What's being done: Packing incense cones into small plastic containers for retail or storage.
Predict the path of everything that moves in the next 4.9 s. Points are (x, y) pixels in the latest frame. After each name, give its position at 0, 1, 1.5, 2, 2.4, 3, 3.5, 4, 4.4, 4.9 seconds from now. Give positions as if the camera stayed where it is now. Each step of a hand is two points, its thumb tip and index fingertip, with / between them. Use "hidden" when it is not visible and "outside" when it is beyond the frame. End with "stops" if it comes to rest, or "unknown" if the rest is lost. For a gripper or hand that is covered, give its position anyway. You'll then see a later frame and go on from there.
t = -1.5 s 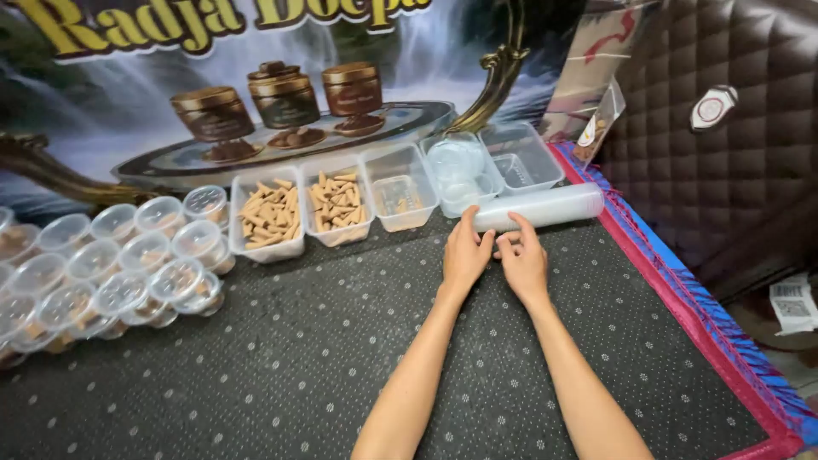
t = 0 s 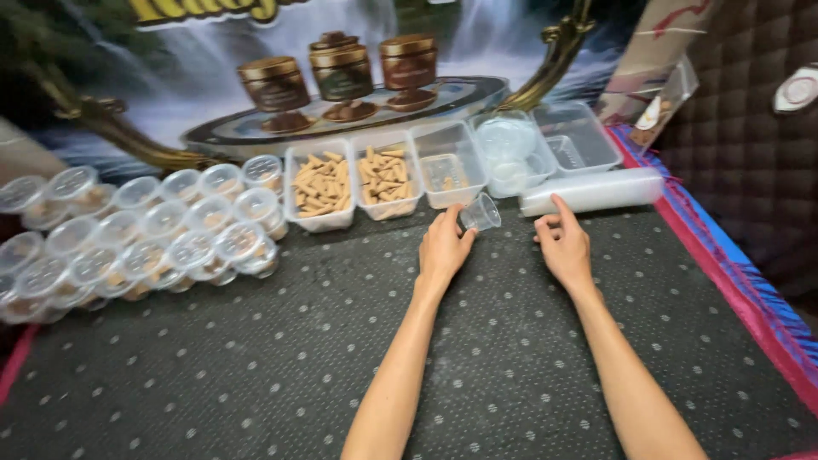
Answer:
small clear plastic cup: (481, 213) (388, 231) (388, 230) (380, 230) stops
tan incense cone: hidden hidden hidden hidden hidden hidden hidden hidden (386, 179) (381, 224)
left hand: (473, 233)/(462, 208) (385, 253)/(372, 235) (386, 253)/(373, 232) (387, 253)/(365, 221) (384, 250)/(367, 219) stops
right hand: (542, 225)/(555, 197) (382, 191)/(380, 188) (393, 186)/(387, 178) (384, 232)/(382, 229) (378, 231)/(377, 228) (377, 230)/(376, 228) (379, 175)/(378, 172) (378, 172)/(378, 170) (393, 182)/(391, 181) (391, 222)/(389, 219)

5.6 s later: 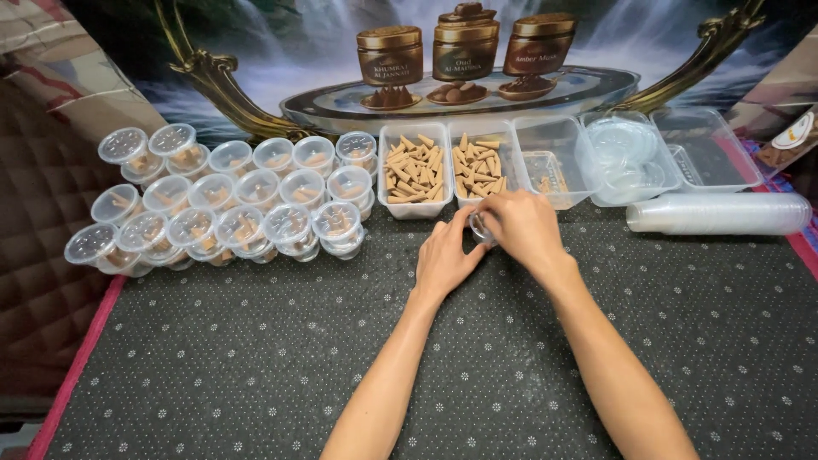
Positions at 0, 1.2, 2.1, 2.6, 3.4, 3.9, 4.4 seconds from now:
tan incense cone: hidden (478, 151) (488, 223) (489, 223) (649, 238) stops
tan incense cone: hidden hidden hidden hidden hidden (499, 188) (492, 226)
right hand: (487, 216)/(484, 214) (483, 152)/(481, 150) (496, 224)/(494, 222) (498, 216)/(495, 216) (481, 149)/(480, 152) (507, 188)/(505, 186) (506, 230)/(501, 226)

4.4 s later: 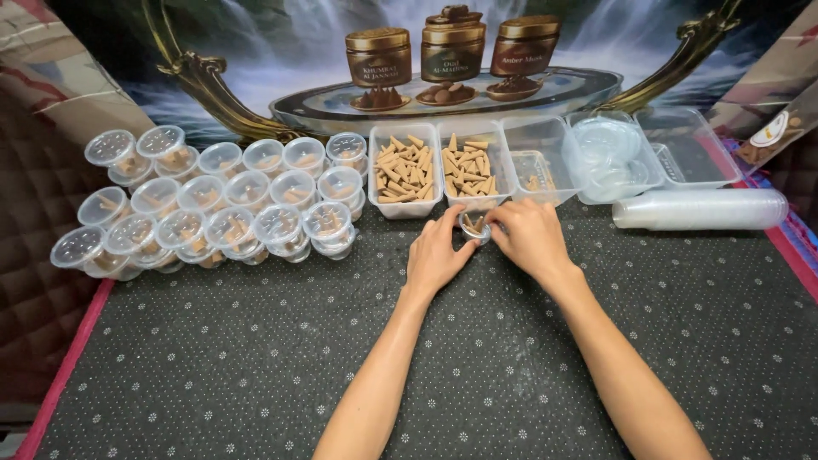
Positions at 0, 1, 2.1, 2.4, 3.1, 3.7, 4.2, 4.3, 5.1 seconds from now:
small clear plastic cup: (474, 225) (580, 237) (632, 236) (633, 236) (631, 235) (618, 227) stops
round clear plastic lid: hidden hidden hidden hidden (641, 153) (694, 180) (625, 263) (623, 261) (629, 261)
tan incense cone: (481, 224) (667, 231) stops
left hand: (476, 246)/(463, 209) (579, 258)/(569, 218) (629, 255)/(619, 216) (629, 255)/(620, 216) (629, 254)/(619, 215) (617, 249)/(608, 208) (630, 256)/(623, 233) (627, 252)/(624, 238) (637, 250)/(639, 239)
right hand: (495, 228)/(490, 225) (623, 228)/(611, 222) (649, 170)/(645, 159) (631, 164)/(622, 158) (630, 163)/(641, 154) (694, 166)/(682, 158) (642, 246)/(635, 233) (635, 245)/(627, 232) (629, 240)/(627, 229)

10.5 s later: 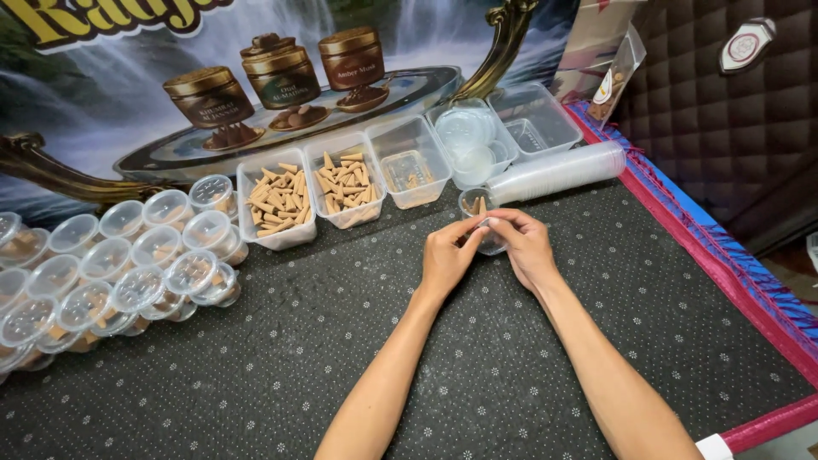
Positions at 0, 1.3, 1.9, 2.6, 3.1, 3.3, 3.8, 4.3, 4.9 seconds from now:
left hand: (488, 229)/(488, 216) (475, 222)/(476, 214) (482, 226)/(479, 211) (487, 229)/(484, 215) (477, 223)/(478, 216) (480, 225)/(481, 218) (473, 221)/(477, 214) (492, 233)/(490, 213) (483, 225)/(485, 216)

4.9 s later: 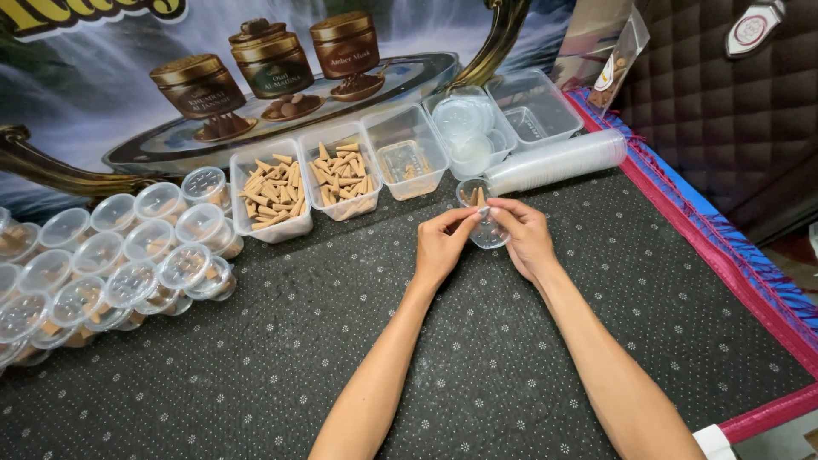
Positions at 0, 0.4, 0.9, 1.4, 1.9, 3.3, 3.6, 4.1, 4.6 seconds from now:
small clear plastic cup: (474, 193) (473, 197) (478, 207) (467, 215) (466, 213) (468, 215) stops
round clear plastic lid: (489, 229) (504, 210) (482, 202) (471, 207) (471, 204) (469, 207) stops
left hand: (481, 217)/(483, 207) (474, 217)/(471, 196) (484, 228)/(476, 199) (481, 226)/(465, 188) (478, 217)/(462, 187) (455, 204)/(453, 194) (473, 212)/(464, 191) (459, 203)/(462, 197) (469, 209)/(462, 189)
right hand: (491, 210)/(489, 199) (515, 195)/(520, 192) (507, 196)/(505, 178) (479, 217)/(472, 196) (486, 209)/(479, 187) (475, 215)/(479, 195) (468, 227)/(477, 193) (470, 226)/(477, 199) (478, 215)/(482, 197)

